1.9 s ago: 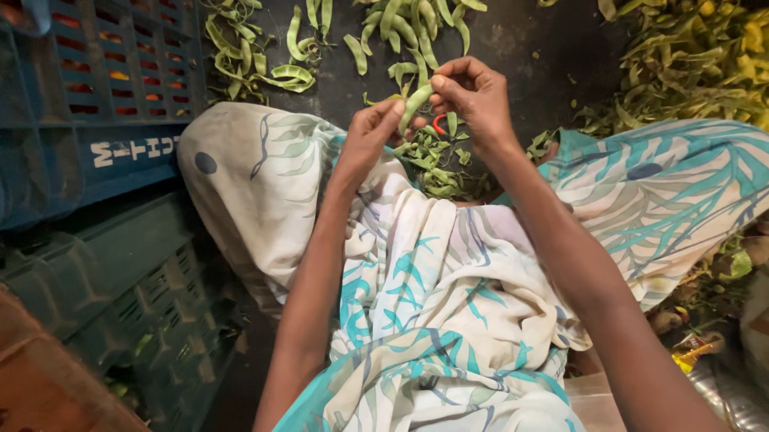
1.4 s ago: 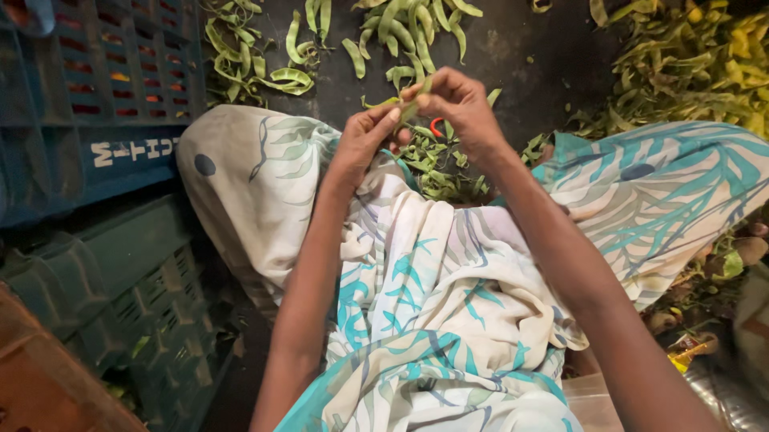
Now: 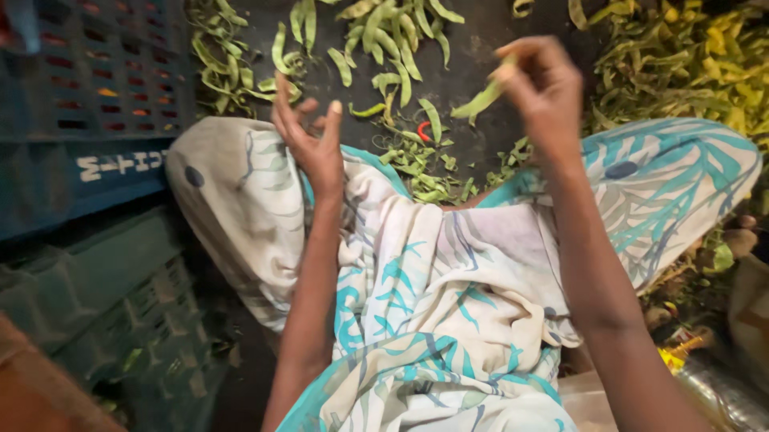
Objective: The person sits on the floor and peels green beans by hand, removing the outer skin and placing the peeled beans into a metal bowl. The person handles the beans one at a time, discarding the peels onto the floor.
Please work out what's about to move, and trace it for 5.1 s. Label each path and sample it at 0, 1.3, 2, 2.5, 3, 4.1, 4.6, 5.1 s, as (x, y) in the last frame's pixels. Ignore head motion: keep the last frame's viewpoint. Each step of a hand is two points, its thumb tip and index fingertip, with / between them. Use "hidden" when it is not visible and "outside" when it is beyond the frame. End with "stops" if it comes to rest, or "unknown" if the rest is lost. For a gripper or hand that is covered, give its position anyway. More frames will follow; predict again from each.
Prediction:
flat green bean pod: (482, 98) (406, 156) (529, 41) hidden hidden hidden hidden hidden
slender green bean pod: (430, 118) (430, 118) (430, 118) (431, 115) hidden (412, 133) (493, 57) (412, 144)
left hand: (339, 107)/(304, 85) (405, 159)/(410, 146) (330, 112)/(315, 79) (388, 128)/(391, 104) (402, 135)/(397, 128) (396, 143)/(396, 141) (359, 108)/(374, 101) (402, 148)/(401, 154)
right hand: (497, 70)/(502, 54) (409, 153)/(409, 145) (543, 23)/(536, 32) (430, 125)/(437, 116) (424, 131)/(420, 124) (415, 142)/(407, 133) (475, 52)/(463, 69) (411, 144)/(413, 137)

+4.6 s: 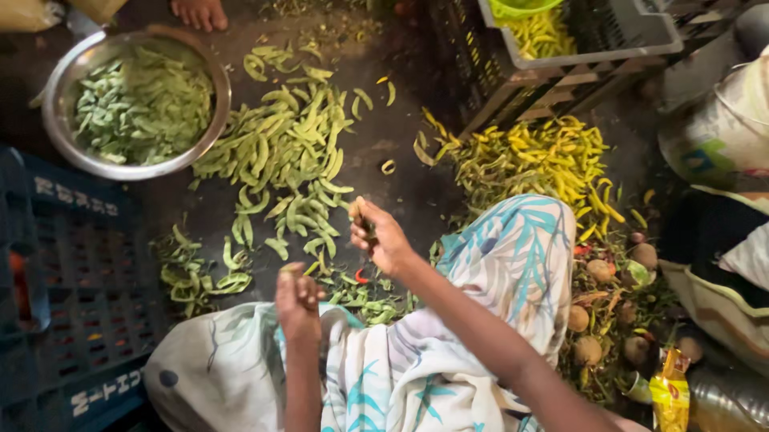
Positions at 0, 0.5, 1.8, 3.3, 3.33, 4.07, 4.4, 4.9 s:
slender green bean pod: (358, 214) (332, 285) hidden hidden hidden hidden hidden hidden
pale green bean pod: hidden hidden (324, 252) (314, 266) (327, 264) (326, 279) (329, 282) (339, 280)
left hand: (287, 272)/(297, 263) (333, 290)/(336, 295) (295, 278)/(298, 267) (322, 283)/(318, 272) (326, 284)/(323, 272) (323, 286)/(319, 282) (327, 289)/(326, 285) (303, 280)/(309, 276)
right hand: (357, 208)/(353, 221) (337, 285)/(338, 278) (333, 256)/(339, 249) (340, 249)/(349, 279) (339, 252)/(346, 278) (334, 282)/(334, 274) (341, 287)/(337, 280) (336, 263)/(340, 261)

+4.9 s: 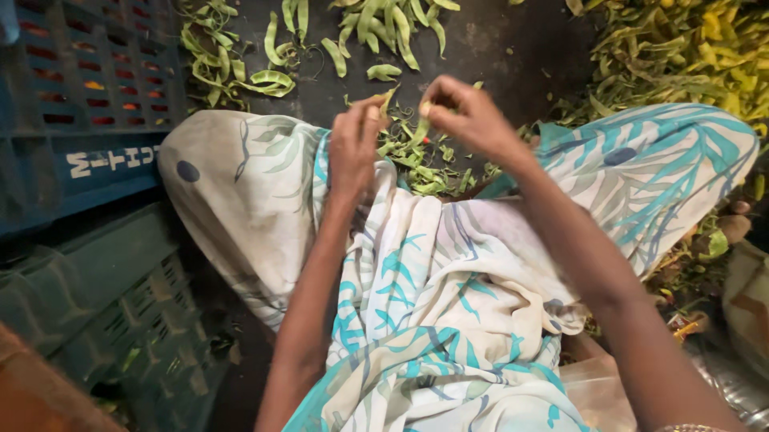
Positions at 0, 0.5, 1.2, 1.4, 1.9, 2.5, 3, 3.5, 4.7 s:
short curved green bean pod: (383, 72) (383, 72) (391, 77) (396, 105) (384, 100) (409, 98) (428, 97) hidden hidden
small flat green bean pod: (335, 56) (335, 56) (335, 56) (335, 56) (335, 56) (335, 56) (335, 56) (351, 84) hidden
left hand: (377, 113)/(383, 110) (411, 141)/(409, 139) (360, 104)/(365, 87) (384, 110)/(383, 90) (378, 105)/(392, 112) (392, 124)/(389, 132) (348, 64)/(327, 56) (351, 95)/(343, 86) (339, 79)/(347, 64)
right hand: (424, 106)/(429, 105) (425, 143)/(423, 139) (404, 85)/(406, 71) (410, 109)/(414, 98) (400, 116)/(399, 107) (411, 131)/(409, 128) (434, 55)/(426, 60) unknown

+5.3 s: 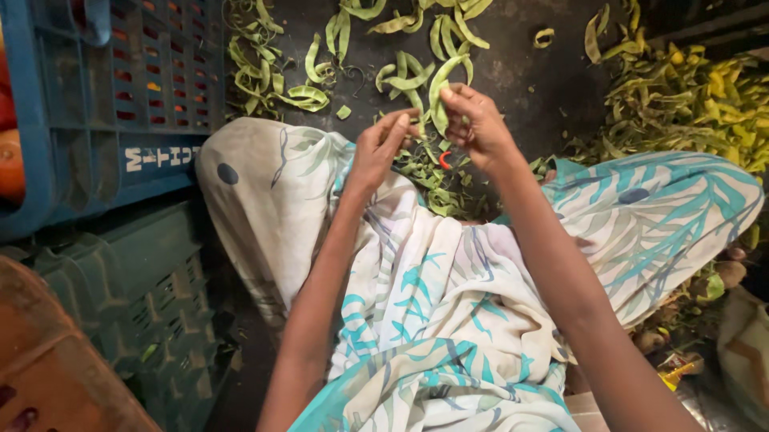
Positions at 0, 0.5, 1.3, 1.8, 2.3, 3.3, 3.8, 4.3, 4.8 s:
long green bean pod: (439, 91) (420, 103) (425, 111) (416, 146) (513, 86) (493, 105) (388, 104) (404, 108) (420, 120)
left hand: (405, 120)/(412, 111) (400, 117)/(402, 108) (408, 129)/(414, 125) (411, 146)/(407, 150) (366, 112)/(345, 84) (484, 123)/(481, 119) (384, 115)/(380, 99) (409, 123)/(402, 109) (418, 133)/(416, 103)
right hand: (446, 93)/(445, 98) (428, 118)/(425, 113) (452, 99)/(449, 99) (431, 155)/(428, 142) (543, 77)/(537, 75) (509, 89)/(497, 105) (536, 71)/(535, 71) (512, 96)/(507, 93) (423, 136)/(426, 125)

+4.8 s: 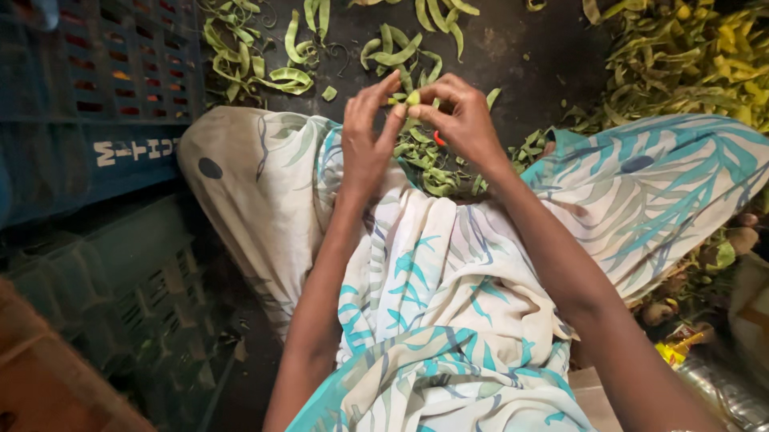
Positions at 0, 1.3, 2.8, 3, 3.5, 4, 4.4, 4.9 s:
long green bean pod: (406, 98) (408, 113) (337, 79) (345, 79) (338, 122) stops
thin yellowish bean pod: (406, 113) (406, 113) (406, 113) (406, 113) (406, 113) (406, 113) (416, 115) (429, 118)
left hand: (404, 113)/(399, 81) (398, 110)/(400, 107) (340, 102)/(334, 70) (342, 95)/(334, 65) (408, 188)/(404, 174) (391, 202)/(396, 199) (388, 197)/(390, 189) (394, 200)/(396, 186)
right hand: (410, 116)/(413, 104) (417, 107)/(417, 100) (396, 119)/(388, 137) (391, 148)/(392, 155) (431, 238)/(411, 228) (429, 130)/(429, 121) (415, 128)/(403, 115) (432, 112)/(422, 118)

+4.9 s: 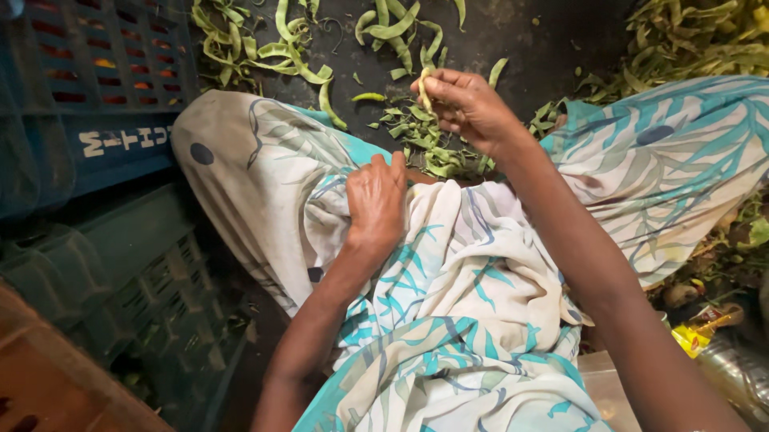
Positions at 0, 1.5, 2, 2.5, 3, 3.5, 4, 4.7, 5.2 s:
thin yellowish bean pod: (424, 90) (397, 71) hidden hidden hidden hidden hidden hidden hidden
light green bean pod: hidden hidden (386, 34) (403, 78) (408, 105) (400, 89) hidden hidden hidden
left hand: (391, 179)/(393, 165) (374, 84)/(375, 79) (350, 76)/(354, 59) (399, 100)/(402, 105) (407, 106)/(406, 110) (389, 87)/(404, 64) (399, 125)/(400, 123) (398, 131)/(399, 126) (353, 83)/(368, 88)
right hand: (427, 83)/(417, 90) (431, 73)/(430, 64) (391, 40)/(392, 25) (419, 71)/(413, 49) (427, 106)/(420, 98) (424, 85)/(415, 86) (414, 124)/(411, 109) (426, 129)/(408, 116) (456, 42)/(449, 47)

